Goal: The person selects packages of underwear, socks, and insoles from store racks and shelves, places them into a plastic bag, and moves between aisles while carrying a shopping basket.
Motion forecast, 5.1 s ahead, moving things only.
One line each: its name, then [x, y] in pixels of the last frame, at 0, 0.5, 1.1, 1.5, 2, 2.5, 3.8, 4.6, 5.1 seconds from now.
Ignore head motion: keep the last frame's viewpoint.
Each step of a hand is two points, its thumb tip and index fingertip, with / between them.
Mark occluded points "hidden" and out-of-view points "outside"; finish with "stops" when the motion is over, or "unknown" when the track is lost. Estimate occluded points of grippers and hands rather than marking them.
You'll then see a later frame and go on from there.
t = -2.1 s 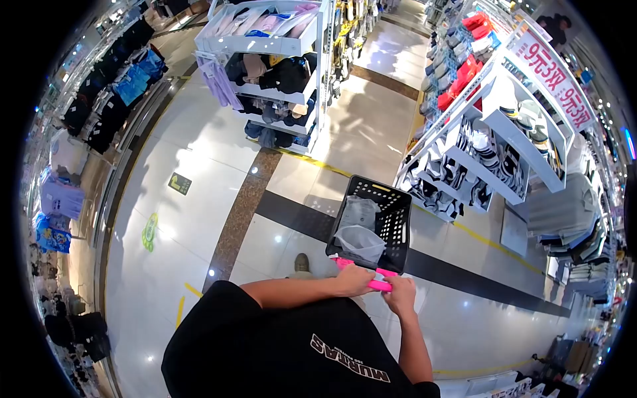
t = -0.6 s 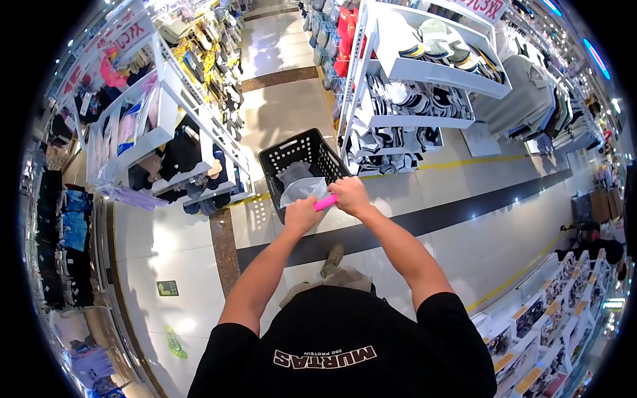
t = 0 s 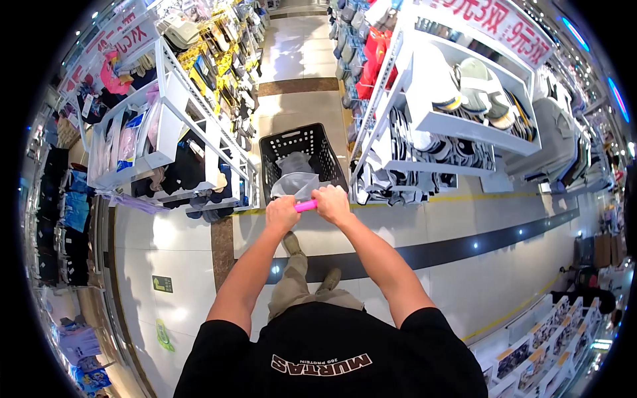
black shopping basket with pink handle: [302, 166] [280, 130] [281, 95] [289, 70] [290, 53] [287, 38] [298, 19] [294, 10] [294, 7]
left hand: [299, 206]/[293, 206] [279, 167]/[276, 163] [273, 117]/[270, 116] [272, 78]/[267, 79] [270, 54]/[267, 53] [274, 38]/[272, 37] outside [293, 2]/[291, 4] [295, 1]/[294, 2]
right hand: [317, 202]/[317, 199] [297, 158]/[296, 156] [290, 112]/[290, 109] [284, 80]/[287, 78] [282, 54]/[285, 54] [285, 39]/[289, 39] [295, 14]/[298, 15] [296, 5]/[301, 5] outside

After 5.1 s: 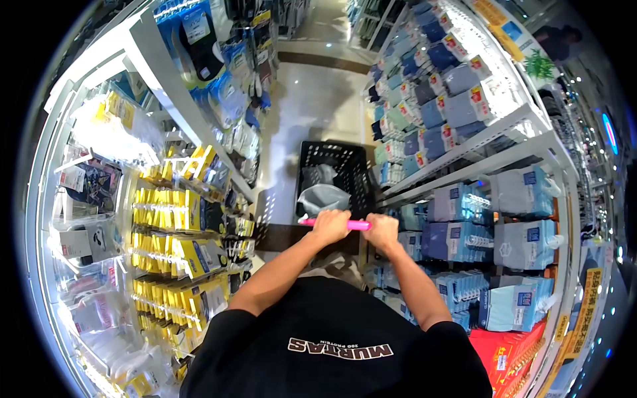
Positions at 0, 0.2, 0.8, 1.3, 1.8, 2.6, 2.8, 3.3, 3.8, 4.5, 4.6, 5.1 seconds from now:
black shopping basket with pink handle: [334, 182] [335, 169] [337, 134] [330, 114] [329, 93] [334, 83] [335, 84] [330, 93] stops
translucent white plastic bag: [323, 199] [323, 199] [323, 199] [323, 199] [323, 199] [325, 107] [325, 115] [318, 56] [280, 85] [279, 125] [275, 131] [272, 139]
left hand: [348, 224]/[344, 220] [347, 205]/[343, 201] [347, 148]/[345, 146] [346, 115]/[345, 113] [340, 86]/[339, 81] [331, 71]/[333, 67] [333, 73]/[333, 66] [316, 62]/[309, 61] [269, 79]/[267, 87] [268, 118]/[257, 122] [272, 115]/[262, 121] [267, 114]/[263, 122]
right hand: [362, 220]/[372, 224] [362, 198]/[371, 203] [366, 147]/[372, 146] [361, 110]/[368, 109] [351, 87]/[360, 86] [337, 103]/[332, 96] [329, 111]/[327, 107] [315, 49]/[314, 50] [305, 63]/[302, 64] [216, 8]/[217, 4] [217, 9]/[213, 7] [211, 2]/outside

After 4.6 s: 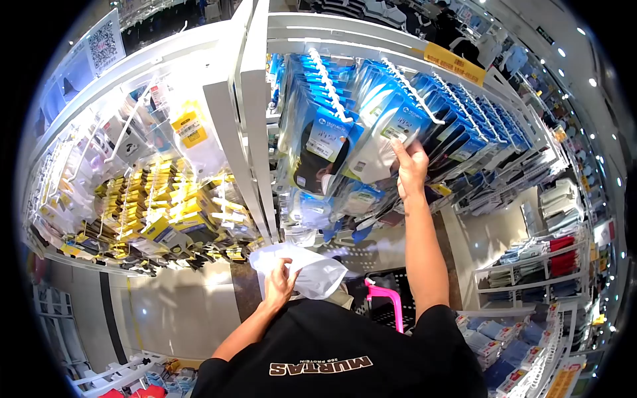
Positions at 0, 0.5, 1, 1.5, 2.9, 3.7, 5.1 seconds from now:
translucent white plastic bag: [304, 271] [295, 271] [298, 275] [299, 274] [304, 271] [322, 265] [316, 267]
bunch of blue-topped packs of white insoles: [386, 136] [390, 131] [383, 129] [386, 142] [388, 138] [427, 207] [328, 264]
left hand: [298, 270]/[289, 263] [295, 267]/[289, 263] [296, 268]/[291, 266] [296, 268]/[292, 266] [297, 267]/[294, 266] [299, 251]/[298, 250] [317, 252]/[321, 246]
right hand: [393, 141]/[400, 133] [398, 127]/[407, 116] [399, 119]/[407, 106] [404, 128]/[403, 116] [407, 129]/[407, 115] [453, 216]/[455, 190] [333, 277]/[332, 257]

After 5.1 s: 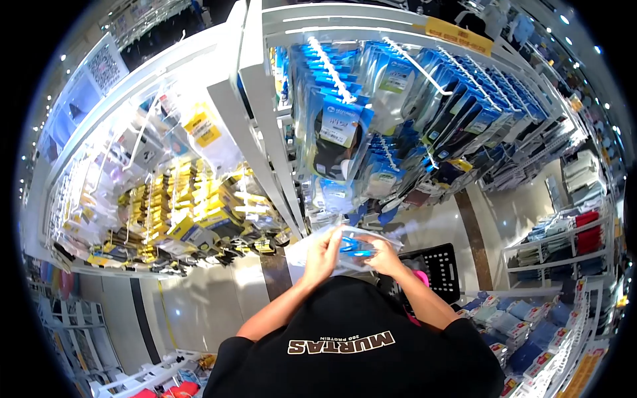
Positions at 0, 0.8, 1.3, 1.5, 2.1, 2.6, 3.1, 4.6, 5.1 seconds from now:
translucent white plastic bag: [340, 251] [346, 255] [342, 253] [343, 254] [345, 253] [346, 255] [346, 256] [355, 257] [357, 257]
bunch of blue-topped packs of grey-green insoles: [391, 90] [391, 90] [382, 76] [384, 78] [388, 81] [384, 80] [408, 117] [435, 134] [453, 148]
left hand: [340, 235]/[344, 229] [324, 242]/[331, 241] [316, 245]/[321, 244] [317, 246]/[324, 245] [318, 244]/[326, 244] [318, 245]/[326, 246] [319, 245]/[328, 247] [333, 244]/[339, 245] [334, 244]/[340, 245]
right hand: [358, 260]/[357, 240] [406, 99]/[423, 88] [384, 83]/[389, 76] [383, 81]/[395, 69] [388, 79]/[394, 69] [388, 77]/[390, 73] [427, 104]/[422, 91] [463, 119]/[453, 102] [470, 131]/[461, 111]

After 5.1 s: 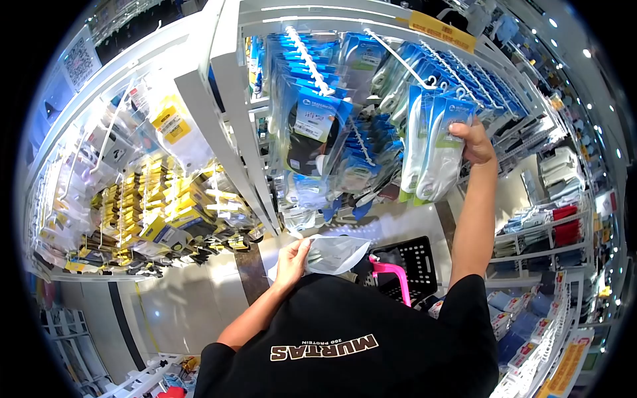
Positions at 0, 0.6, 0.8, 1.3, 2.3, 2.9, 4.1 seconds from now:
translucent white plastic bag: [333, 255] [332, 248] [332, 241] [320, 238] [340, 239] [318, 255] [324, 248]
bunch of blue-topped packs of grey-green insoles: [436, 144] [422, 179] [369, 213] [338, 234] [327, 239] hidden hidden
left hand: [309, 242]/[315, 243] [307, 235]/[314, 237] [309, 225]/[318, 228] [303, 217]/[313, 218] [318, 235]/[318, 230] [324, 242]/[325, 238] [303, 243]/[306, 240]
right hand: [452, 127]/[443, 106] [443, 188]/[441, 147] [389, 222]/[395, 181] [342, 249]/[347, 220] [335, 249]/[331, 227] [321, 258]/[319, 245] [359, 62]/[363, 55]

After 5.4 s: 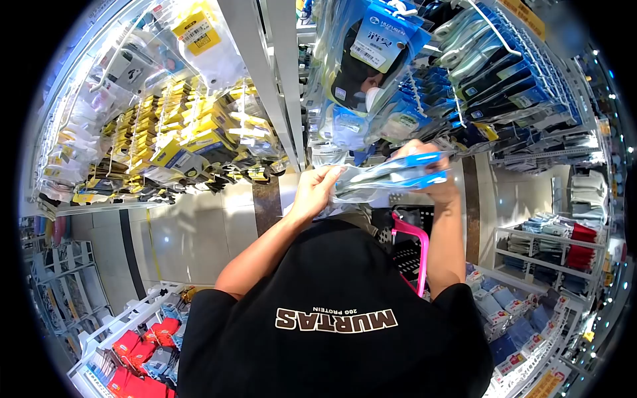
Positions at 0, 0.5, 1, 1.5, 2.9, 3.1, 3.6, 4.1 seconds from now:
black shopping basket with pink handle: [410, 245] [410, 245] [410, 245] [410, 245] [410, 245] [424, 237] [421, 231] [422, 230]
translucent white plastic bag: [356, 189] [355, 185] [360, 192] [357, 203] [469, 251] [433, 242] [431, 221] [412, 226]
bunch of blue-topped packs of grey insoles: [393, 175] [367, 171] [358, 190] [342, 204] hidden hidden hidden hidden
left hand: [338, 169]/[346, 171] [334, 162]/[344, 160] [349, 179]/[349, 176] [346, 188]/[348, 183] [464, 238]/[467, 231] [451, 269]/[450, 261] [451, 228]/[449, 223] [453, 222]/[457, 214]
right hand: [409, 190]/[411, 154] [370, 185]/[374, 156] [362, 198]/[355, 179] [346, 207]/[341, 184] [468, 265]/[471, 262] [436, 250]/[436, 249] [431, 237]/[432, 235] [406, 233]/[404, 235]

